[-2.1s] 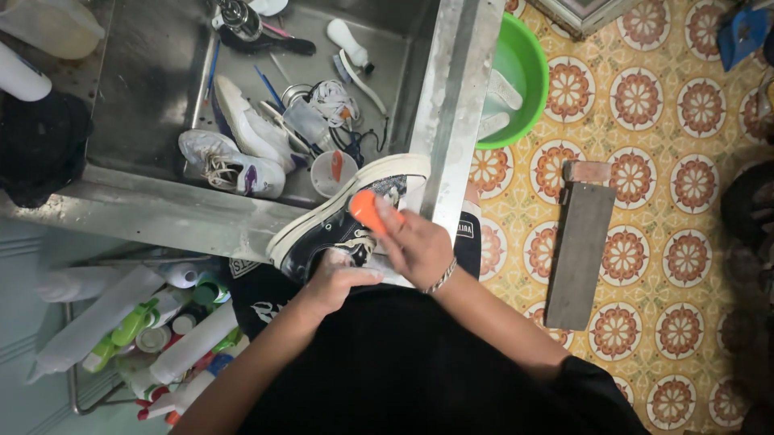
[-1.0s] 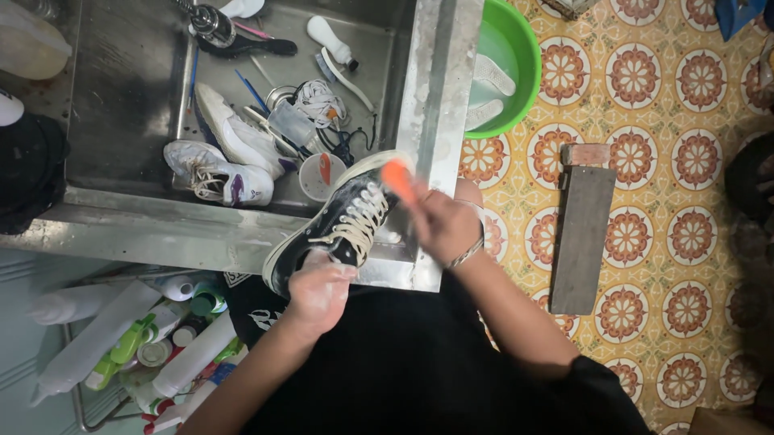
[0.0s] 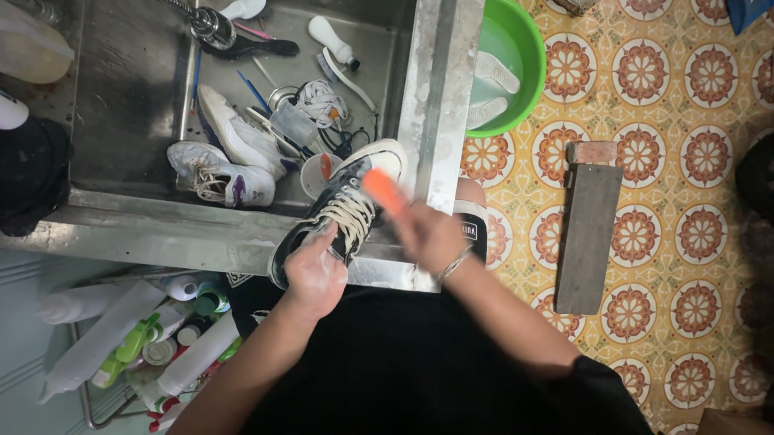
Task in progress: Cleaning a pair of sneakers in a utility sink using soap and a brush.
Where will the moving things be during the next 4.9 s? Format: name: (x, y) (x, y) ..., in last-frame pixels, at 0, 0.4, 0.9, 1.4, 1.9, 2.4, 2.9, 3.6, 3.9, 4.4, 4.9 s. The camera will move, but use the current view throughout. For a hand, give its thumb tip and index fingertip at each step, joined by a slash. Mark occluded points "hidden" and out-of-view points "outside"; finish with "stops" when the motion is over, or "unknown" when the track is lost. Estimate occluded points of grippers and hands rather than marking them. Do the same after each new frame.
black canvas sneaker with white toe cap: (340, 214) (341, 212) (343, 209) (346, 212) (343, 205) (340, 199) (338, 194) (334, 196) (332, 197) (264, 206) (247, 217)
orange scrub brush: (385, 193) (379, 207) (373, 212) (385, 205) (388, 200) (383, 207) (347, 257) (348, 239) (347, 237) (347, 150) (352, 165)
left hand: (326, 227)/(346, 208) (319, 224)/(342, 203) (296, 230)/(326, 209) (311, 236)/(331, 218) (325, 217)/(343, 203) (304, 215)/(331, 197) (285, 205)/(324, 190) (283, 208)/(325, 191) (290, 214)/(322, 210) (220, 240)/(257, 210) (175, 264)/(242, 215)
right hand: (390, 219)/(397, 215) (389, 230)/(388, 193) (377, 237)/(382, 200) (394, 227)/(391, 183) (392, 218)/(389, 181) (390, 221)/(387, 191) (361, 278)/(345, 250) (359, 255)/(346, 223) (363, 250)/(348, 224) (353, 163)/(345, 125) (316, 197)/(318, 184)

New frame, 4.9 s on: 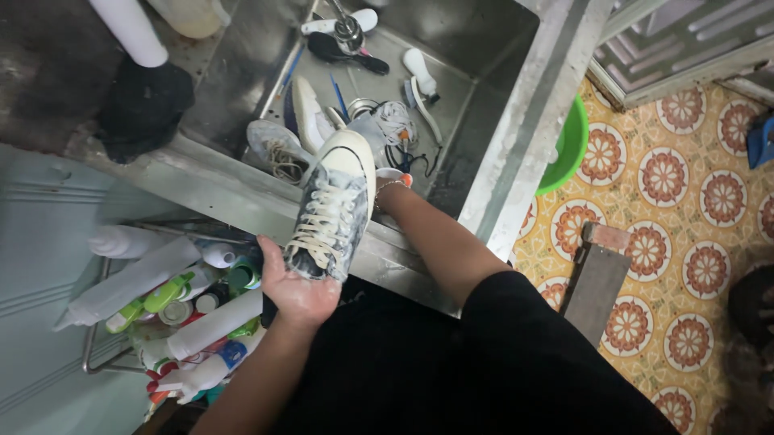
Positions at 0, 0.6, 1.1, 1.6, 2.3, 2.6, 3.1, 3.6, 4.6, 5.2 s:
black canvas sneaker with white toe cap: (331, 205) (401, 203) (430, 210) (420, 221) (429, 212) (399, 217) (396, 227) (403, 229) (399, 230) (398, 238)
orange scrub brush: (405, 180) (432, 203) (402, 255) (438, 212) (403, 242) (426, 222) (463, 212) (417, 258) (404, 248) (472, 217)
left hand: (257, 232)/(323, 202) (331, 200)/(399, 194) (343, 207)/(428, 208) (341, 207)/(421, 206) (342, 209)/(424, 209) (400, 265)/(415, 224) (430, 305)/(438, 263) (452, 302)/(454, 274) (446, 326)/(446, 294) (443, 321)/(442, 260)
right hand: (364, 200)/(365, 188) (436, 232)/(441, 189) (417, 274)/(413, 253) (442, 234)/(450, 199) (423, 257)/(429, 231) (447, 241)/(444, 213) (457, 249)/(459, 219) (437, 281)/(426, 247) (438, 269)/(436, 259) (478, 237)/(477, 223)

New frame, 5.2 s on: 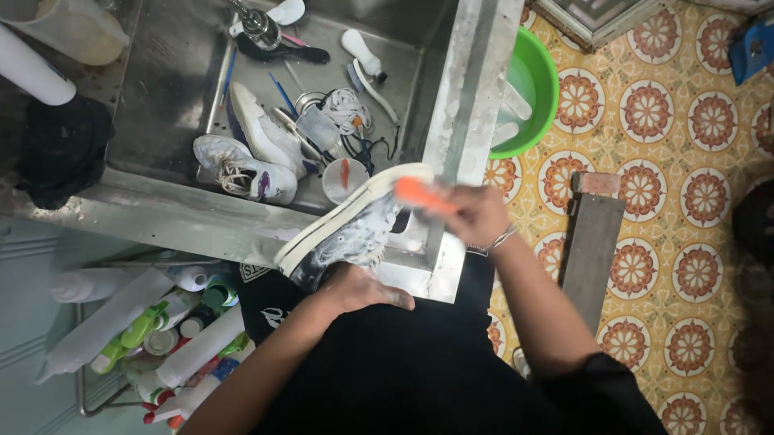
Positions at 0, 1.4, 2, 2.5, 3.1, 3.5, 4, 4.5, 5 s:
black canvas sneaker with white toe cap: (353, 230) (368, 213) (366, 211) (369, 204) (370, 204) (372, 212) (381, 208) (382, 201) (390, 207)
orange scrub brush: (422, 196) (418, 191) (373, 196) (378, 238) (379, 248) (419, 197) (391, 226) (399, 197) (416, 194)
left hand: (409, 305)/(403, 244) (284, 213)/(373, 195) (293, 181)/(353, 159) (294, 177)/(359, 159) (289, 185)/(364, 164) (299, 186)/(378, 173) (306, 199)/(388, 194) (312, 208)/(383, 196) (339, 212)/(396, 202)
right hand: (431, 214)/(428, 200) (422, 212)/(427, 187) (392, 217)/(384, 177) (386, 266)/(373, 231) (387, 271)/(377, 237) (410, 231)/(410, 201) (399, 253)/(395, 215) (422, 217)/(421, 207) (412, 227)/(414, 174)

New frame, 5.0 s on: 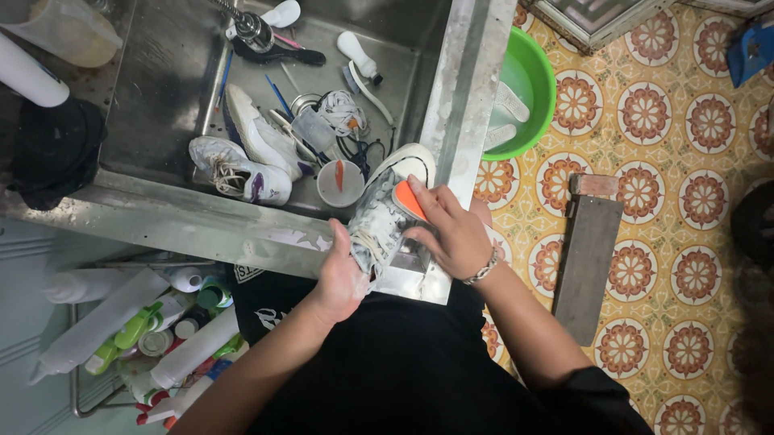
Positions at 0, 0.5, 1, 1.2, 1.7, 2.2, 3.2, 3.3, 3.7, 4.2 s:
black canvas sneaker with white toe cap: (386, 214) (388, 215) (390, 216) (393, 208) (384, 212) (380, 208) (364, 209) (367, 205) (362, 206) (354, 206)
orange scrub brush: (411, 201) (415, 195) (415, 208) (377, 250) (400, 224) (407, 226) (401, 217) (369, 267) (365, 298) (405, 226)
left hand: (335, 220)/(393, 209) (326, 219)/(389, 210) (317, 217)/(392, 209) (315, 214)/(395, 216) (304, 216)/(381, 204) (294, 212)/(381, 199) (287, 181)/(361, 173) (299, 180)/(369, 175) (297, 178)/(363, 167) (384, 271)/(366, 253)
right hand: (408, 234)/(409, 181) (418, 215)/(417, 180) (411, 239)/(403, 218) (390, 269)/(378, 236) (409, 230)/(412, 198) (408, 252)/(401, 232) (404, 255)/(399, 231) (405, 254)/(384, 237) (389, 304)/(363, 286) (407, 249)/(404, 210)

